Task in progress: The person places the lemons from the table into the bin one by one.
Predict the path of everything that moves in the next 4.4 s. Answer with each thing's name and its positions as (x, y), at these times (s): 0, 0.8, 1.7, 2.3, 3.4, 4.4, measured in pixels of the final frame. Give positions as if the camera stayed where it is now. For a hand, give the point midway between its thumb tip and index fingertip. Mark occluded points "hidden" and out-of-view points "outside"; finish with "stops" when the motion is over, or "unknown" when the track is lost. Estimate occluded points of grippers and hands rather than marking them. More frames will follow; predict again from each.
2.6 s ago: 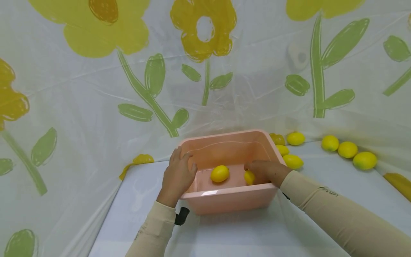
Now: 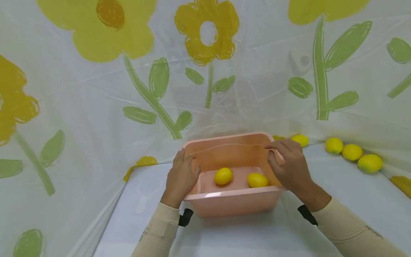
right hand: (268, 151) (301, 158) (287, 165) (286, 166) (291, 168) (294, 170)

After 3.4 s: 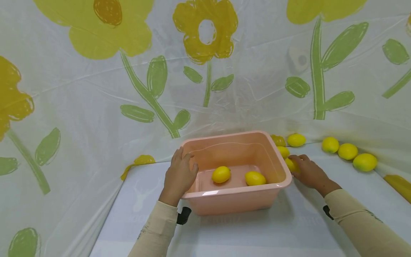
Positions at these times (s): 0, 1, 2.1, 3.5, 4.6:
yellow lemon: (291, 165) (294, 167) (307, 167) (267, 159) (247, 162)
right hand: (288, 167) (291, 168) (304, 166) (263, 162) (241, 166)

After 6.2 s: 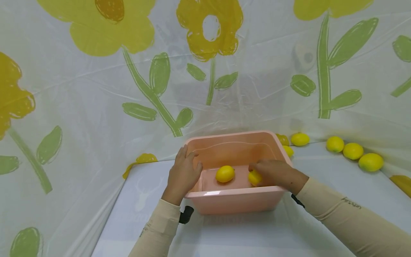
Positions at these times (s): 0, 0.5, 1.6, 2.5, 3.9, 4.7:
yellow lemon: (256, 178) (258, 179) (258, 180) (249, 184) stops
right hand: (253, 179) (256, 183) (255, 181) (250, 177) (313, 152) (349, 163)

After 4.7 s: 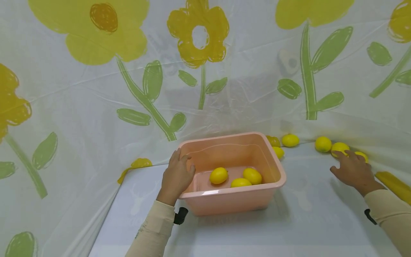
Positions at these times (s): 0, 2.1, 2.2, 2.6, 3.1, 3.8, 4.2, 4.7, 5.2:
yellow lemon with green tip: (360, 157) (352, 160) (351, 159) (348, 165) (346, 166) (344, 168) (330, 162) (315, 155) (309, 147)
right hand: (334, 161) (352, 163) stops

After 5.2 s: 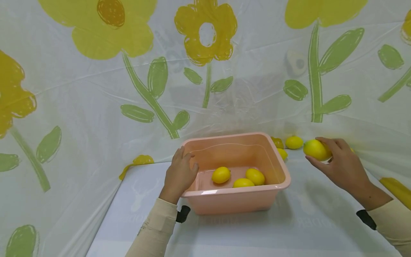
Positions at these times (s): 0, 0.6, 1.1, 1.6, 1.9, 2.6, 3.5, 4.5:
yellow lemon with green tip: (317, 150) (308, 145) (294, 148) (281, 154) (274, 159) (265, 162) (258, 162) (259, 158)
right hand: (313, 151) (303, 147) (290, 149) (277, 155) (269, 160) (259, 163) (253, 164) (254, 159)

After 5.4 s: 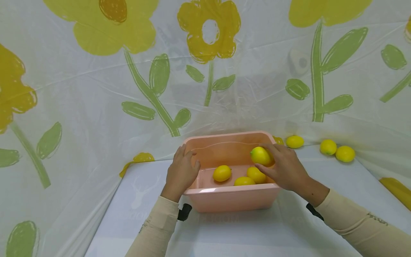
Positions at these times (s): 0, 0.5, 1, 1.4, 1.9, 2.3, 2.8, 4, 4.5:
yellow lemon with green tip: (261, 156) (261, 156) (261, 157) (261, 156) (264, 149) (258, 150) (249, 156) (253, 173) (254, 176)
right hand: (258, 157) (257, 157) (256, 158) (257, 157) (260, 150) (253, 151) (244, 158) (251, 178) (252, 171)

